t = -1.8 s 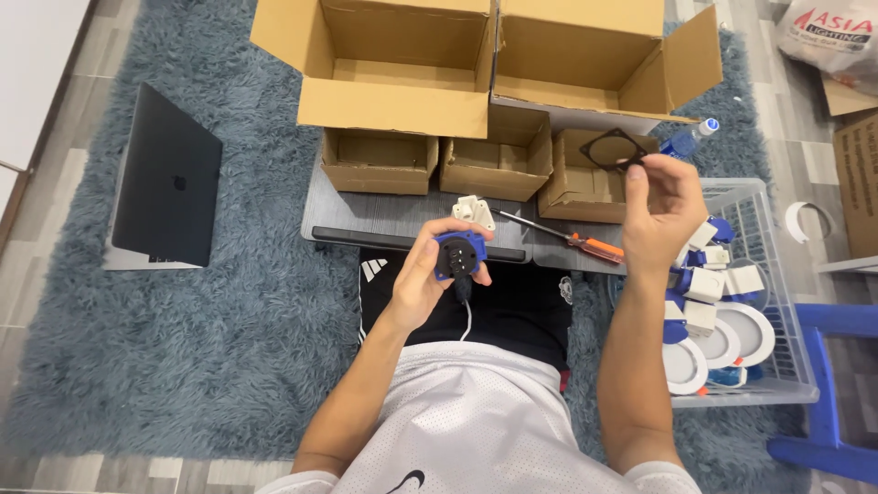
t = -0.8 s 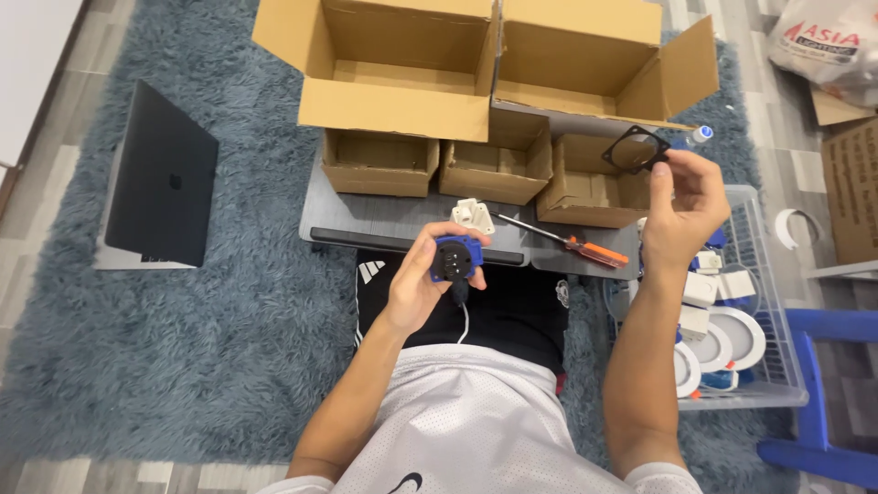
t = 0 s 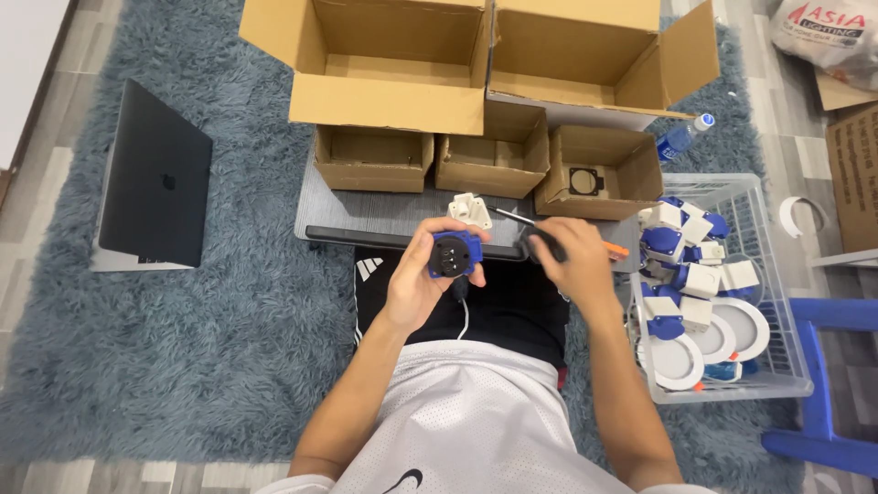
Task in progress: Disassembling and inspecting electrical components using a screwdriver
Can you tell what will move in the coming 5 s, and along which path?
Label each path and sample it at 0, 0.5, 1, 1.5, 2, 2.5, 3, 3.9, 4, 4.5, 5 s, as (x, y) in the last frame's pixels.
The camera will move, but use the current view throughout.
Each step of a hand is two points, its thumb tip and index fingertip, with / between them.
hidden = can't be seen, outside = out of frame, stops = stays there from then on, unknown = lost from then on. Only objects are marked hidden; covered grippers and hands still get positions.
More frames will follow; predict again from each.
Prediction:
blue and black socket insert: (454, 254) (456, 255) (462, 268) (472, 274) (464, 262) (453, 255) (467, 263) (446, 255) (446, 254) (460, 262) (458, 265)
orange-handled screwdriver: (562, 233) (569, 241) (542, 291) (563, 295) (542, 294) (540, 291) (552, 294) (549, 283) (548, 285) (547, 290) (527, 305)
left hand: (426, 236)/(462, 229) (429, 237)/(465, 232) (432, 246)/(471, 249) (467, 252)/(490, 261) (463, 235)/(483, 244) (445, 230)/(469, 239) (467, 235)/(488, 248) (431, 228)/(457, 232) (431, 229)/(457, 235) (451, 234)/(479, 242) (457, 245)/(476, 252)
right hand: (534, 238)/(536, 228) (568, 242)/(558, 231) (537, 287)/(516, 283) (554, 282)/(521, 284) (520, 285)/(500, 276) (522, 285)/(509, 272) (525, 280)/(510, 272) (522, 272)/(518, 264) (521, 275)/(517, 269) (516, 277)/(517, 276) (496, 293)/(490, 305)

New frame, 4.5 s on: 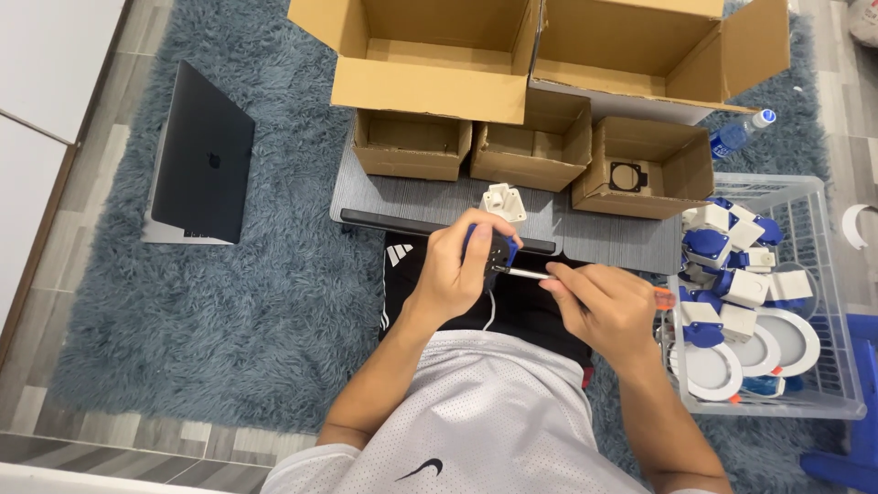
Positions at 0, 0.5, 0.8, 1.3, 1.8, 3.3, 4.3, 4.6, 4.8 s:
blue and black socket insert: (494, 252) (492, 255) (489, 254) (502, 254) (517, 259) (527, 283) (527, 269) (530, 277) (536, 275)
orange-handled screwdriver: (584, 285) (562, 300) (562, 297) (581, 300) (563, 315) (591, 313) (592, 325) (590, 321) (590, 310)
left hand: (487, 223)/(515, 233) (492, 234)/(510, 243) (487, 234)/(508, 237) (525, 285)/(522, 226) (497, 242)/(529, 226) (504, 251)/(543, 252) (547, 301)/(537, 232) (546, 299)/(542, 238) (550, 307)/(533, 233)
right hand: (550, 272)/(550, 270) (527, 286)/(520, 298) (533, 287)/(532, 298) (535, 292)/(542, 272) (510, 292)/(550, 242) (526, 319)/(548, 261) (568, 297)/(579, 254) (563, 281)/(559, 256) (559, 277)/(566, 259)

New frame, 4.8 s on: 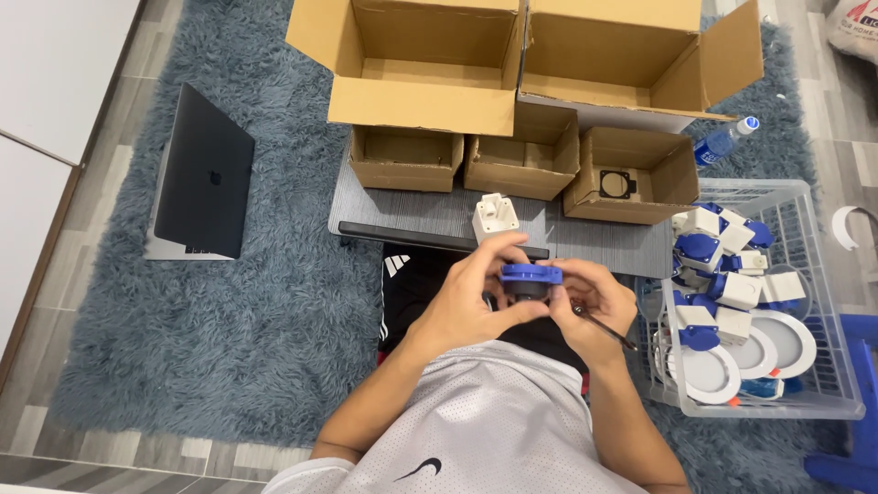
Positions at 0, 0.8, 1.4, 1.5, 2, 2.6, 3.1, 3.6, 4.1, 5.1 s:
blue and black socket insert: (530, 280) (527, 274) (527, 270) (527, 273) (531, 267) (526, 263) (527, 262) (479, 233) (403, 31) (422, 71)
orange-handled screwdriver: (583, 313) (591, 319) (596, 312) (596, 312) (598, 316) (595, 316) (595, 306) (589, 282) (614, 255) (615, 236)
left hand: (543, 309)/(525, 239) (542, 309)/(526, 238) (534, 296)/(529, 245) (533, 296)/(534, 248) (530, 290)/(529, 252) (517, 273)/(516, 235) (520, 285)/(522, 275) (508, 254)/(475, 224) (403, 50)/outside (518, 237)/(486, 196)
right hand: (553, 281)/(558, 264) (555, 281)/(558, 260) (568, 276)/(554, 249) (556, 277)/(552, 252) (571, 278)/(558, 249) (546, 284)/(555, 253) (552, 271)/(550, 245) (541, 272)/(561, 227) (580, 241)/(591, 240) (580, 229)/(588, 230)

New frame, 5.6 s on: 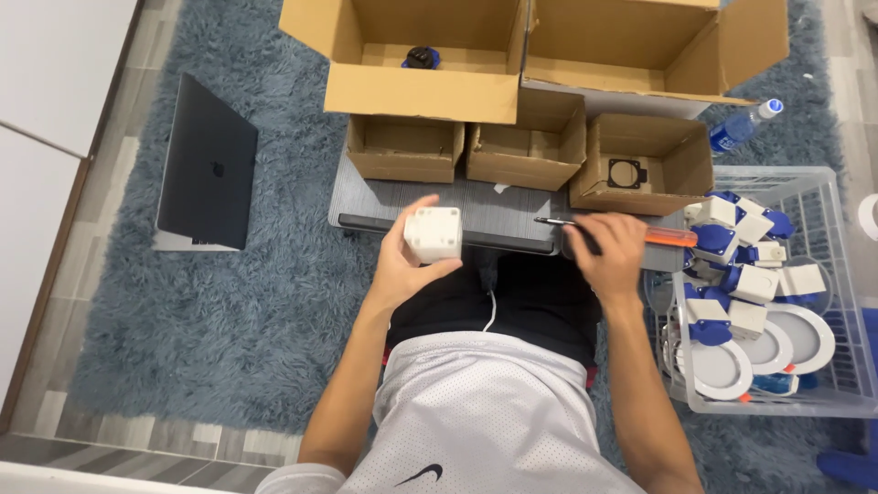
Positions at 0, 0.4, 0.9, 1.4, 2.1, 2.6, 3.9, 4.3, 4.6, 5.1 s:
white plastic socket housing: (434, 235) (457, 254) (465, 259) (464, 261) (480, 209) (498, 206) stops
small thin white piece: (501, 187) (496, 189) (499, 202) (493, 216) (513, 209) (531, 202) hidden hidden hidden hidden
left hand: (462, 265)/(433, 197) (482, 278)/(461, 219) (489, 282)/(470, 223) (488, 285)/(467, 221) (498, 237)/(481, 187) (511, 236)/(501, 185) (510, 238)/(494, 186) stops
right hand: (568, 225)/(574, 221) (482, 225)/(489, 199) (488, 237)/(488, 215) (506, 217)/(496, 210) (516, 223)/(513, 216) (536, 205)/(532, 197) (516, 217)/(513, 216) stops

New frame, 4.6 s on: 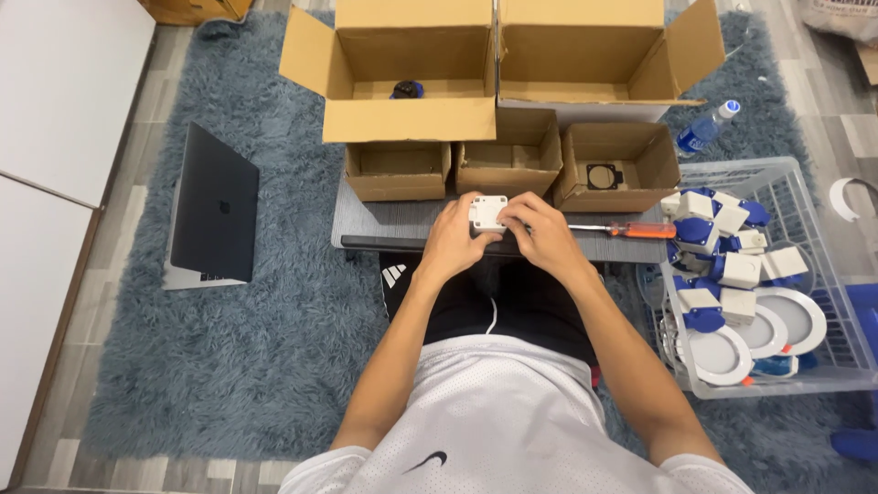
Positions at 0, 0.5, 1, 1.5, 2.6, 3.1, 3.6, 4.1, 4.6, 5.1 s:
white plastic socket housing: (488, 213) (489, 212) (488, 213) (488, 213) (500, 279) (496, 279) (494, 282) (494, 284) (496, 282) (503, 290)
small thin white piece: hidden hidden hidden hidden (534, 279) (499, 277) (498, 278) (499, 282) (500, 283) (526, 280)
left hand: (499, 240)/(482, 198) (499, 240)/(483, 198) (498, 240)/(483, 198) (499, 241)/(483, 198) (517, 282)/(515, 235) (512, 277)/(517, 236) (508, 280)/(515, 241) (507, 285)/(515, 243) (507, 283)/(516, 241) (518, 284)/(523, 248)
right hand: (504, 218)/(500, 220) (503, 215)/(499, 218) (503, 216)/(498, 218) (506, 218)/(501, 220) (532, 280)/(541, 275) (503, 274)/(502, 269) (500, 275)/(499, 273) (504, 278)/(501, 275) (504, 279)/(503, 277) (532, 277)/(531, 272)

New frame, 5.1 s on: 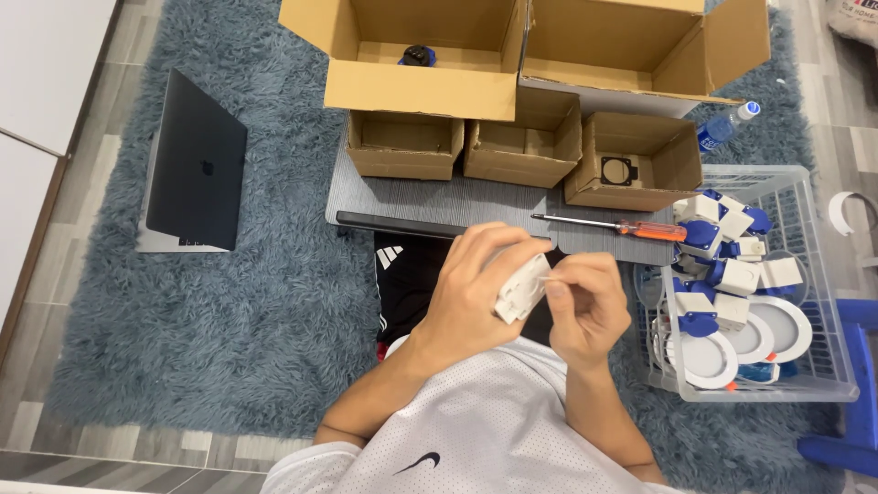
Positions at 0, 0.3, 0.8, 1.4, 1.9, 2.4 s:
white plastic socket housing: (521, 288) (522, 295) (519, 293) (501, 277) stops
small thin white piece: (545, 279) (546, 273) (537, 278) (522, 297) stops
left hand: (537, 282)/(551, 245) (533, 288)/(555, 254) (525, 290)/(550, 251) (517, 290)/(518, 234) stops
right hand: (552, 276)/(550, 270) (552, 275)/(552, 270) (544, 276)/(541, 270) (530, 297)/(527, 294) stops

